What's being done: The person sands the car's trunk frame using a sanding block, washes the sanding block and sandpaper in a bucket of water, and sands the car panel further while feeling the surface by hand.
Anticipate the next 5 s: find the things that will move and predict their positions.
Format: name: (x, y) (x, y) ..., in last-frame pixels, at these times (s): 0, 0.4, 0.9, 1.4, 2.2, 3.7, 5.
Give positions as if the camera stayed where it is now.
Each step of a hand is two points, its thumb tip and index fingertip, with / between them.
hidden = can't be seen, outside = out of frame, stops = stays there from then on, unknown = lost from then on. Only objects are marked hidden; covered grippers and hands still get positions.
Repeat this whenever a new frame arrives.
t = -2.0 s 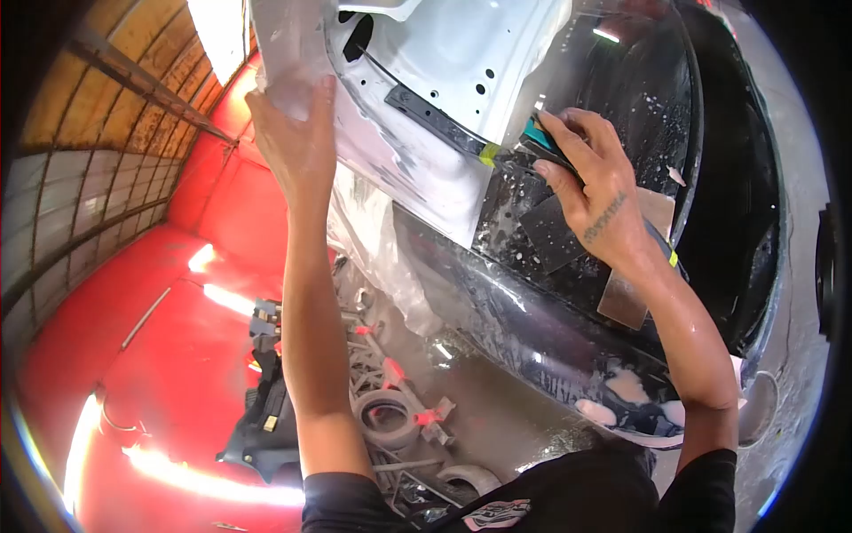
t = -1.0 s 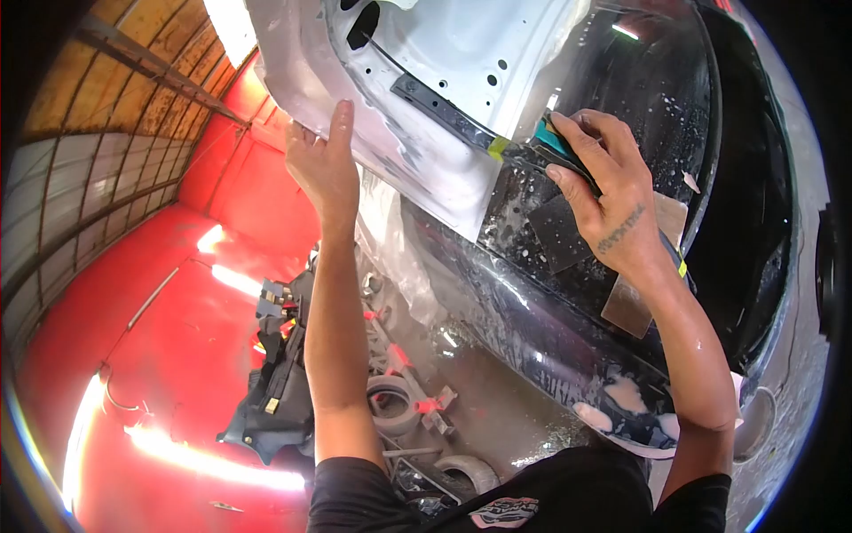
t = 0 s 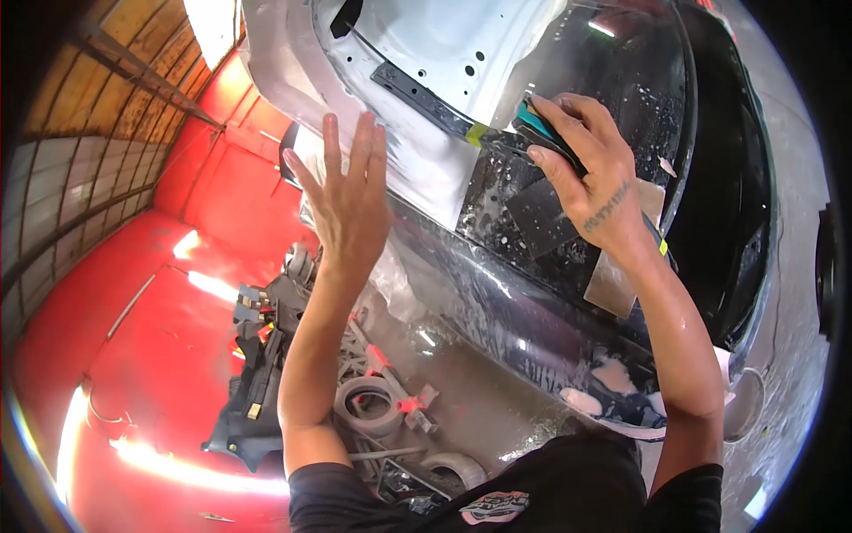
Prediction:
teal and black sanding block: (543, 131) (542, 131) (534, 122) (405, 169) (399, 116) (423, 146) (396, 145)
grey sandpaper piece: (523, 135) (524, 133) (513, 127) (392, 179) (380, 121) (405, 150) (383, 148)
left hand: (363, 179)/(377, 132) (339, 169)/(361, 120) (391, 222)/(397, 195) (357, 158)/(374, 166) (361, 157)/(374, 173) (367, 197)/(368, 183) (373, 167)/(383, 182)
right hand: (539, 152)/(541, 103) (540, 152)/(540, 103) (523, 143)/(527, 96) (403, 191)/(405, 156) (395, 125)/(397, 100) (404, 157)/(426, 133) (385, 149)/(392, 135)

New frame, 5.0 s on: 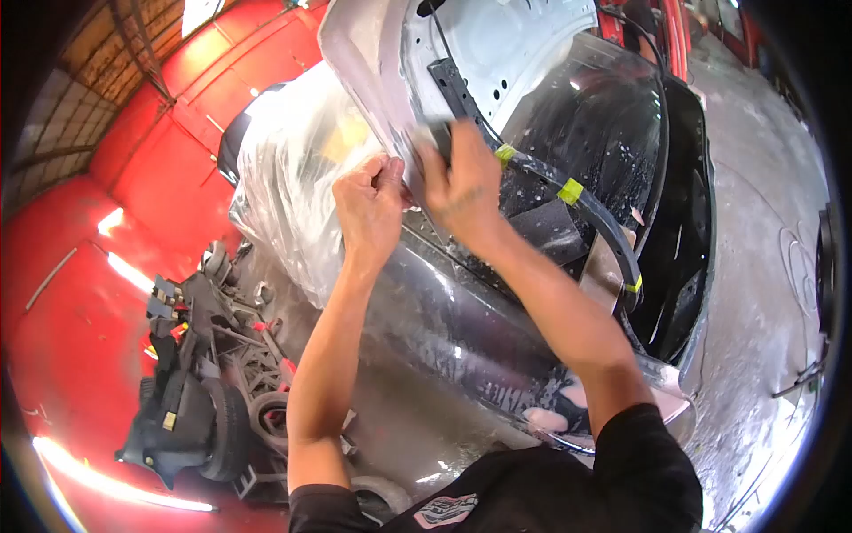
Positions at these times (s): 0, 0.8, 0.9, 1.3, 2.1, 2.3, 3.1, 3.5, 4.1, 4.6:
teal and black sanding block: (437, 143) (436, 130) (442, 149) (429, 125) (436, 129) (429, 83) (430, 118) (421, 78) (422, 80) (435, 129)
grey sandpaper piece: (421, 141) (420, 129) (428, 146) (412, 126) (420, 128) (410, 86) (416, 118) (406, 81) (406, 83) (420, 128)
right hand: (422, 144)/(436, 131) (419, 127)/(434, 113) (428, 150)/(442, 137) (417, 132)/(433, 113) (419, 128)/(437, 116) (413, 109)/(432, 96) (419, 123)/(437, 109) (416, 99)/(432, 86) (411, 97)/(432, 76) (417, 132)/(437, 119)

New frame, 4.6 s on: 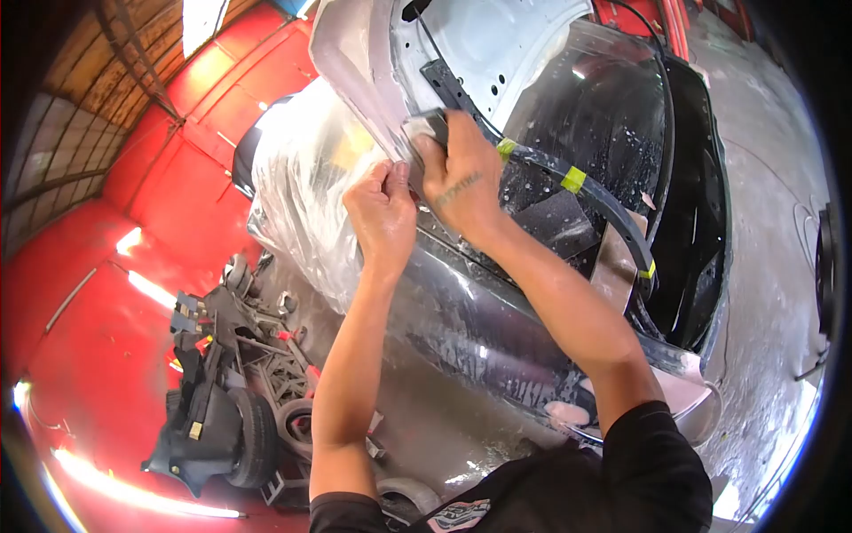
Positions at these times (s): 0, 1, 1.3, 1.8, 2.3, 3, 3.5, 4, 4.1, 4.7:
teal and black sanding block: (433, 129) (609, 197) (605, 205) (602, 211) (602, 212) (601, 215) (652, 422) (744, 441) (743, 445) (699, 415)
grey sandpaper piece: (418, 129) (589, 191) (585, 200) (584, 207) (583, 209) (579, 212) (640, 417) (741, 439) (740, 441) (694, 414)
left hand: (396, 166)/(404, 180) (377, 160)/(408, 104) (420, 201)/(426, 156) (359, 158)/(408, 111) (353, 142)/(391, 92) (528, 314)/(539, 282) (639, 426)/(647, 412) (743, 445)/(744, 432) (741, 445)/(742, 436) (695, 415)/(692, 418)
right hand: (415, 134)/(433, 119) (594, 202)/(601, 177) (589, 216)/(603, 185) (585, 222)/(602, 191) (584, 225)/(601, 192) (587, 223)/(595, 198) (646, 442)/(660, 413) (739, 456)/(748, 434) (741, 456)/(747, 436) (700, 415)/(704, 408)

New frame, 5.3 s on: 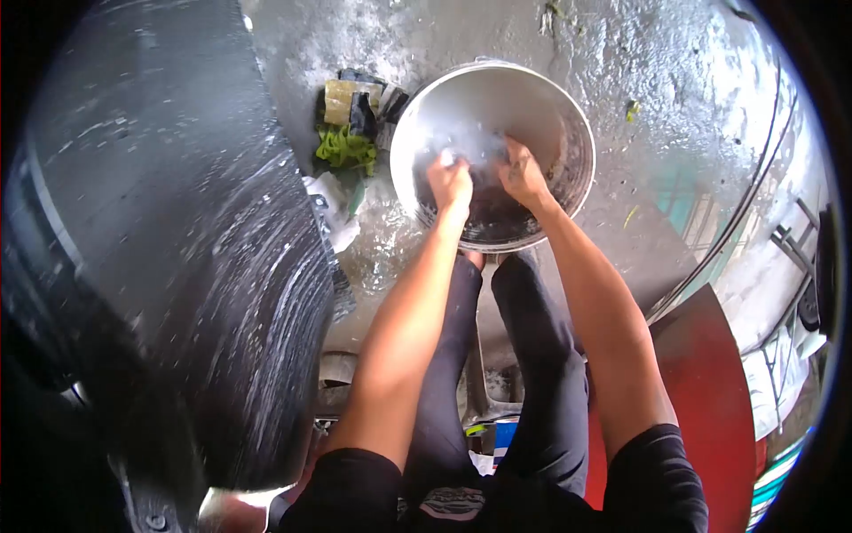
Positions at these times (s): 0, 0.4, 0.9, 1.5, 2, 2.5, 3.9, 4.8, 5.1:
teal and black sanding block: (495, 149) (551, 182) outside hidden hidden hidden hidden hidden hidden
grey sandpaper piece: (455, 155) (482, 203) outside hidden hidden hidden hidden hidden hidden
left hand: (466, 155)/(466, 156) (455, 200)/(457, 174) outside unknown
right hand: (495, 157)/(496, 135) (550, 180)/(540, 154) outside unknown

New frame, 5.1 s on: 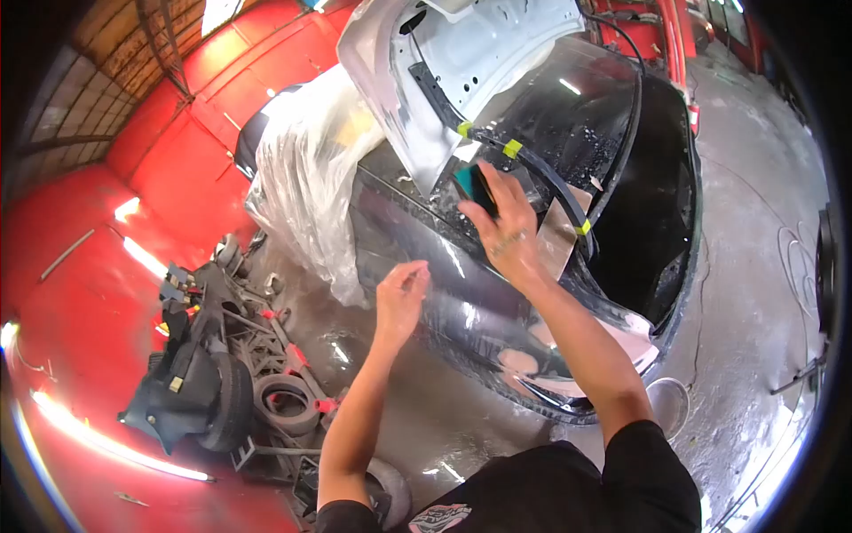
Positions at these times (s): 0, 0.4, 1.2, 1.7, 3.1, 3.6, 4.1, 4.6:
teal and black sanding block: (475, 189) (420, 97) (401, 79) (417, 109) (406, 78) (397, 117) (394, 104) (391, 95)
grey sandpaper piece: hidden (402, 102) (383, 84) (400, 111) (387, 83) (386, 126) (382, 113) (375, 101)
left hand: (425, 271)/(425, 265) (399, 177)/(382, 162) (394, 149)/(403, 154) stops
right hand: (465, 204)/(485, 161) (408, 118)/(412, 90) (394, 107)/(390, 79) (407, 127)/(405, 103) (402, 103)/(399, 70) (401, 134)/(404, 109) (398, 119)/(400, 96) (390, 111)/(401, 85)

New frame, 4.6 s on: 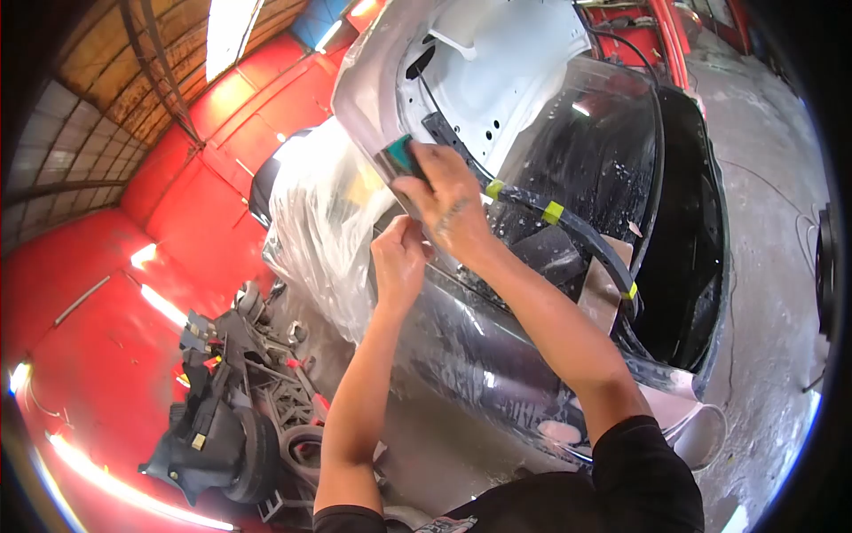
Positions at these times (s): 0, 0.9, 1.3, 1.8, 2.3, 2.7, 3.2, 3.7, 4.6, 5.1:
teal and black sanding block: (405, 159) (480, 168) (514, 279) (501, 318) (464, 248) (438, 92) outside (411, 7) outside outside
grey sandpaper piece: (386, 168) (466, 169) (502, 277) (489, 306) (444, 232) hidden hidden hidden hidden hidden
left hand: (412, 227)/(426, 227) (404, 220)/(391, 196) (480, 286)/(483, 288) (495, 323)/(486, 306) (488, 264)/(461, 246) (454, 117)/(463, 73) outside (407, 51)/(425, 24) (425, 49)/(438, 31) outside
right hand: (406, 179)/(415, 145) (492, 162)/(464, 157) (529, 270)/(515, 253) (504, 341)/(506, 308) (589, 274)/(588, 234) (583, 256)/(589, 209) (591, 258)/(594, 218) (590, 260)/(592, 219) (597, 261)/(598, 220) (598, 262)/(600, 219)

